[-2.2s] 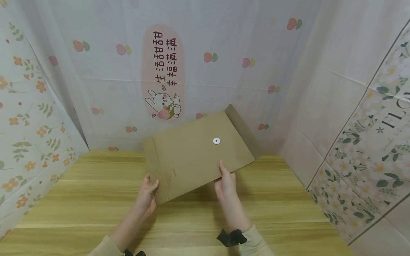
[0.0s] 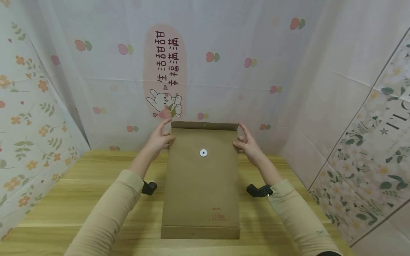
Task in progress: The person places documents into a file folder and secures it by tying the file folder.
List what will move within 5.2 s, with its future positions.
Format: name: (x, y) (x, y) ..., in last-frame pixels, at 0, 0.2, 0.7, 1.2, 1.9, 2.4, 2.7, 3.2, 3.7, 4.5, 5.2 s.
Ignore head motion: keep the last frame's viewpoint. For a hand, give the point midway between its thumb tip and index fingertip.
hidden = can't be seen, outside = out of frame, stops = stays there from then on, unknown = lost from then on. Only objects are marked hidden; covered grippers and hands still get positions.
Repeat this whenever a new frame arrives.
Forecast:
brown paper file folder with string tie: (202, 179) (202, 179) (203, 179) (202, 180) (204, 180) (205, 180) (205, 180) (204, 178) (202, 175) (202, 172) (217, 170)
left hand: (174, 127) (176, 125) (178, 132) (177, 126) (181, 130) (187, 132) (186, 130) (181, 127) (174, 126) (179, 125) (170, 152)
right hand: (238, 131) (239, 129) (237, 133) (234, 133) (220, 126) (210, 124) (212, 124) (202, 159) (199, 206) (236, 184) (259, 189)

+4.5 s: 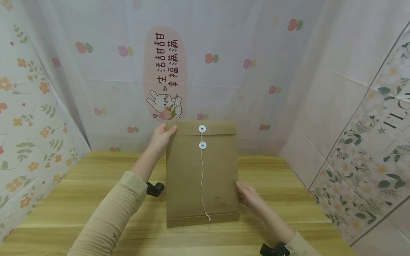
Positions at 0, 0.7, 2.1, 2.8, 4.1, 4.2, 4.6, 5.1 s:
brown paper file folder with string tie: (202, 172) (216, 170) (238, 202) stops
left hand: (178, 126) (170, 152) (197, 217) (201, 203) (201, 202) unknown
right hand: (236, 184) (258, 189) (281, 191) (254, 193) (245, 195) (242, 191) (225, 180) (206, 182)

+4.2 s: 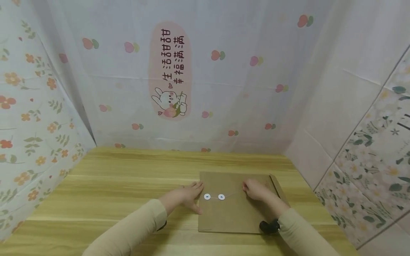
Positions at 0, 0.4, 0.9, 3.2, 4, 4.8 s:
right hand: (246, 190) (229, 179) (210, 180) (214, 179) (214, 179) (210, 193)

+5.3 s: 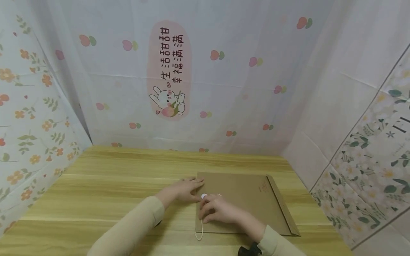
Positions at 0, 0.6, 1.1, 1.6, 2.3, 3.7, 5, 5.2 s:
right hand: (204, 223) (210, 218) (233, 213) (242, 203) (234, 188) (220, 183) (210, 180) (211, 181)

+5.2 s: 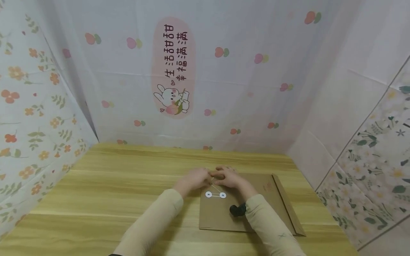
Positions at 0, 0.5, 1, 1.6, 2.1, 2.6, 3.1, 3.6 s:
left hand: (213, 186) (209, 188) (204, 196) (208, 211) (191, 191) (170, 156) (162, 142) (162, 141)
right hand: (214, 179) (214, 179) (214, 179) (214, 178) (228, 169) (262, 154) (270, 149) (266, 151)

